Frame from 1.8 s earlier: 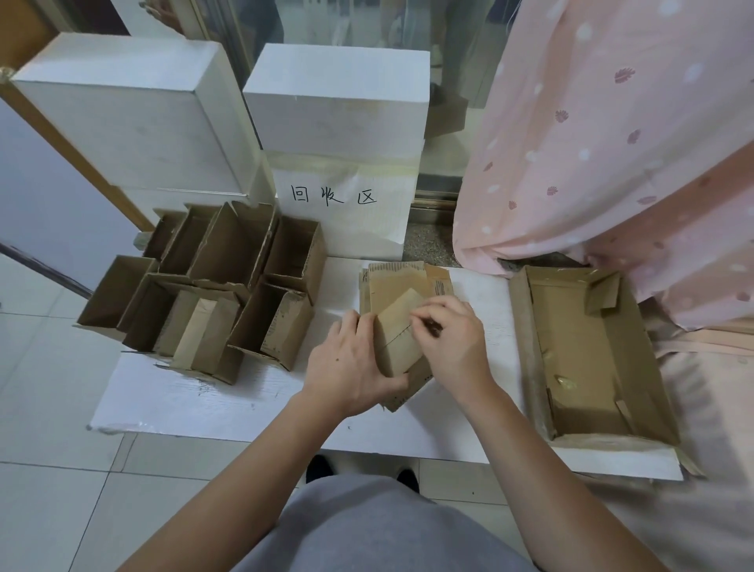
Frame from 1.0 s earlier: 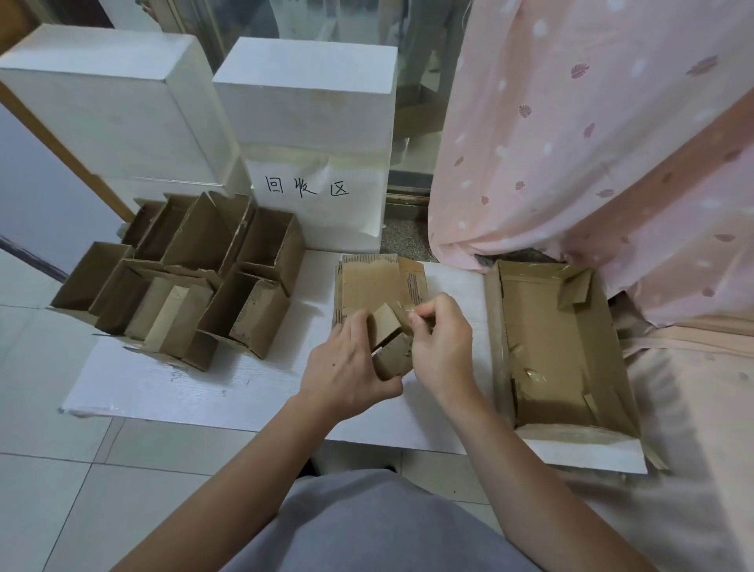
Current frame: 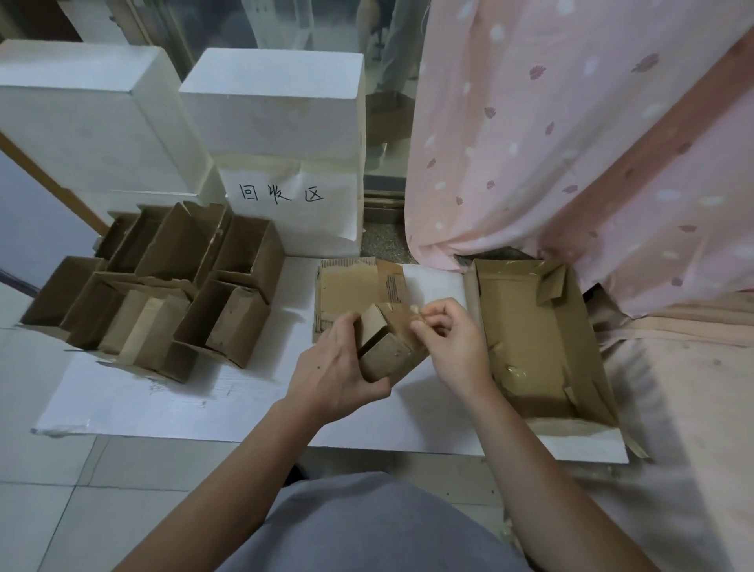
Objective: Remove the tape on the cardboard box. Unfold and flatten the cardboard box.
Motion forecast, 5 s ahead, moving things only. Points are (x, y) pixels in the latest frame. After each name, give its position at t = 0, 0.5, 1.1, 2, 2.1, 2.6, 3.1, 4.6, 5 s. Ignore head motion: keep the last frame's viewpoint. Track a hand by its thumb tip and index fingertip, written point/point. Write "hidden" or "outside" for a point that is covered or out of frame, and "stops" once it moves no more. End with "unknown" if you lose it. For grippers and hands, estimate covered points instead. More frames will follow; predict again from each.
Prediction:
small brown cardboard box with striped edges: (388, 343) (430, 347) (434, 351) (416, 363) (416, 369) (367, 312) (340, 317) (333, 327) (331, 320)
strip of clear tape: (415, 311) (479, 345) (505, 355) (512, 373) stops
left hand: (395, 377)/(358, 316) (440, 374)/(414, 318) (438, 379)/(425, 319) (439, 383)/(418, 318) (441, 384)/(423, 321) (370, 312)/(322, 263) (314, 302)/(298, 274) (318, 361)/(291, 277) (322, 348)/(291, 268)
right hand: (414, 323)/(422, 318) (485, 349)/(489, 346) (513, 358)/(523, 349) (452, 385)/(428, 311) (439, 388)/(423, 313) (382, 322)/(396, 265) (359, 309)/(371, 274) (347, 364)/(371, 282) (344, 357)/(370, 278)

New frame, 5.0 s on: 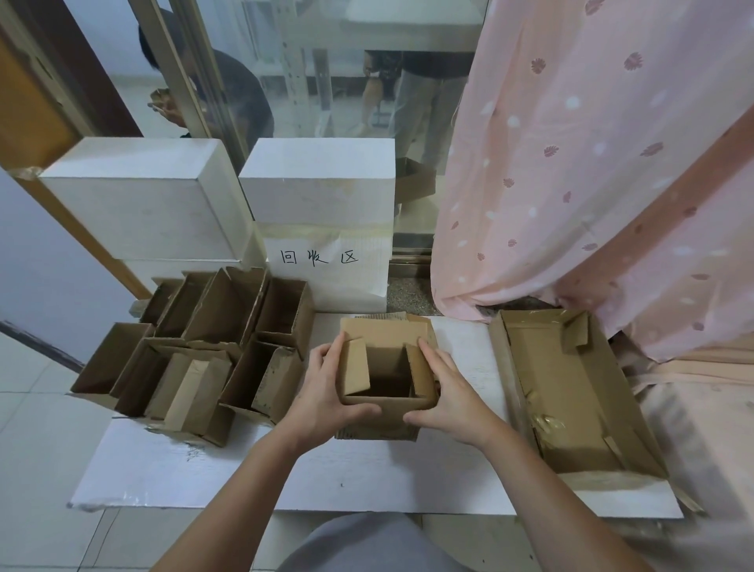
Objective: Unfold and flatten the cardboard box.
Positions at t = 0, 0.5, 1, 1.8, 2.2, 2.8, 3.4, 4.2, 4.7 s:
small brown cardboard box with striped edges: (385, 380) (389, 378) (393, 380) (387, 374) (389, 387) (390, 402) (400, 346) (392, 358) (392, 357)
left hand: (381, 409)/(344, 331) (374, 373)/(352, 329) (383, 381)/(358, 327) (355, 361)/(351, 345) (338, 378)/(339, 334) (348, 393)/(335, 351) (374, 345)/(362, 319) (366, 351)/(358, 329) (387, 361)/(357, 329)
right hand: (401, 417)/(418, 337) (407, 377)/(427, 337) (444, 347)/(452, 337) (415, 376)/(431, 346) (413, 399)/(432, 343) (424, 393)/(424, 362) (429, 353)/(429, 321) (413, 363)/(421, 338) (412, 366)/(420, 339)

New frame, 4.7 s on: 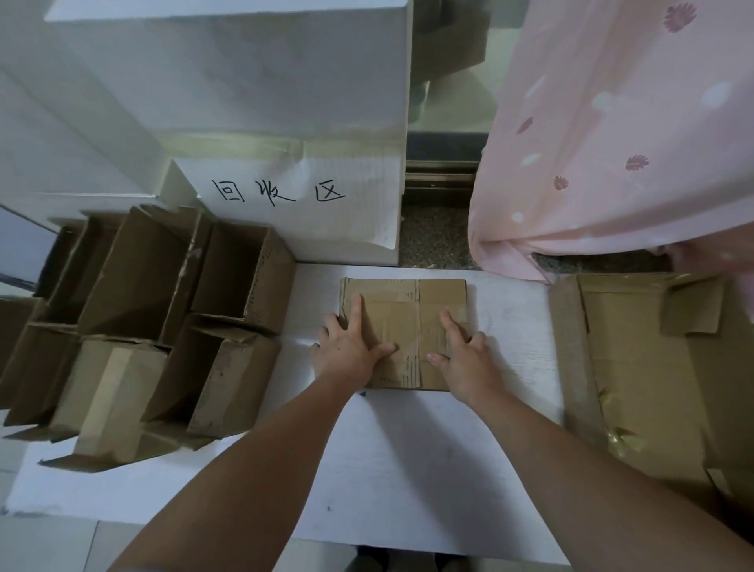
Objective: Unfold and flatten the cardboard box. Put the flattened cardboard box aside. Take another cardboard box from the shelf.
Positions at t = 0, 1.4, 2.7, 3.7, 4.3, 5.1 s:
narrow brown cardboard box: (12, 324) (12, 324) (12, 324) (12, 324) (10, 353) outside
left hand: (395, 342)/(353, 293) (231, 401)/(208, 340) outside outside outside outside
right hand: (430, 350)/(445, 309) (295, 381)/(277, 315) (27, 461)/(18, 400) outside outside outside

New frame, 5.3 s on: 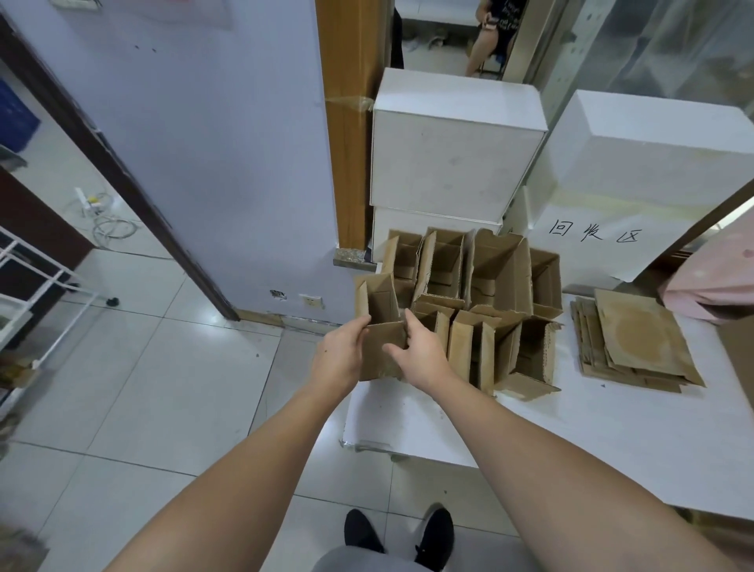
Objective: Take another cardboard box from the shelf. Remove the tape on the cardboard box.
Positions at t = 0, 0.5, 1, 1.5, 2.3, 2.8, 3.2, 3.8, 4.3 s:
narrow brown cardboard box: (379, 327) (363, 304) (365, 289) (397, 266) (666, 314) (690, 326) (717, 333) outside outside
left hand: (361, 327)/(369, 315) (345, 305)/(348, 292) (365, 294)/(338, 272) (393, 272)/(365, 228) (677, 323)/(652, 269) (691, 331)/(684, 287) (737, 335)/(691, 293) outside/(749, 336) outside
right hand: (383, 346)/(400, 310) (373, 339)/(384, 287) (375, 293)/(400, 244) (405, 267)/(426, 228) (685, 324)/(712, 281) (705, 335)/(731, 301) (734, 338)/(753, 305) outside outside

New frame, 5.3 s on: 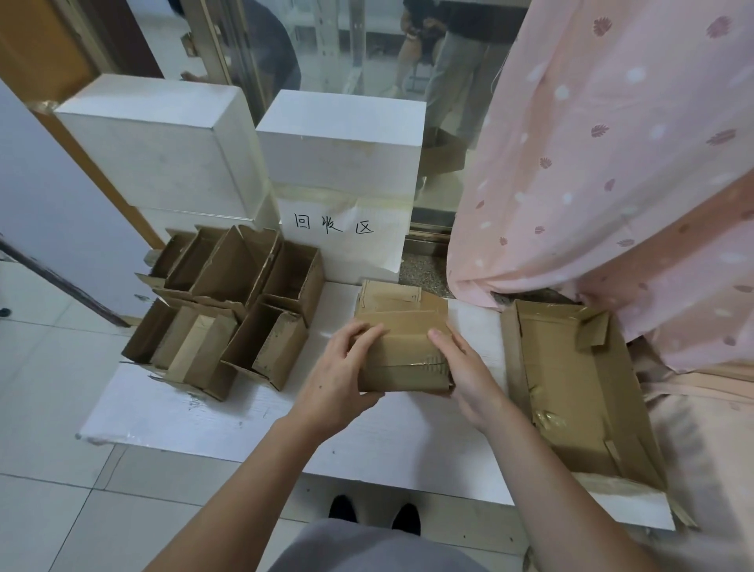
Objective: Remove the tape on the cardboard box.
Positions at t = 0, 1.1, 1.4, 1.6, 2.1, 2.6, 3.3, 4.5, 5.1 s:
narrow brown cardboard box: (403, 351) (391, 359) (394, 361) (397, 373) (405, 389) (408, 389) (403, 391) (394, 374) (381, 365)
left hand: (382, 395)/(379, 326) (400, 363)/(367, 318) (414, 371)/(377, 306) (409, 370)/(387, 307) (428, 378)/(378, 320) (440, 391)/(396, 324) (432, 394)/(397, 332) (411, 392)/(388, 325) (410, 377)/(380, 336)
right hand: (425, 328)/(427, 317) (384, 362)/(393, 325) (392, 362)/(406, 319) (414, 354)/(417, 317) (407, 360)/(410, 336) (419, 343)/(417, 343) (404, 360)/(401, 339) (413, 342)/(410, 341) (388, 343)/(387, 347)

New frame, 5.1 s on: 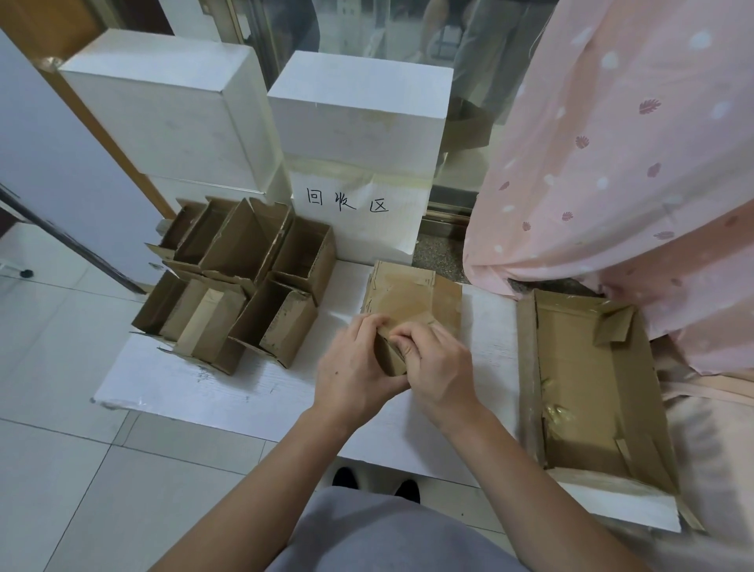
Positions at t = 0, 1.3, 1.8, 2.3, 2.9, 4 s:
narrow brown cardboard box: (390, 354) (378, 358) (371, 362) (387, 362) (383, 368) (397, 350)
left hand: (419, 368)/(390, 323) (399, 383)/(379, 321) (394, 387)/(370, 328) (410, 391)/(383, 332) (404, 399)/(384, 344) (403, 390)/(381, 332)
right hand: (398, 332)/(397, 335) (392, 338)/(393, 343) (382, 351)/(376, 343) (407, 343)/(410, 344) (394, 353)/(399, 356) (428, 336)/(425, 335)

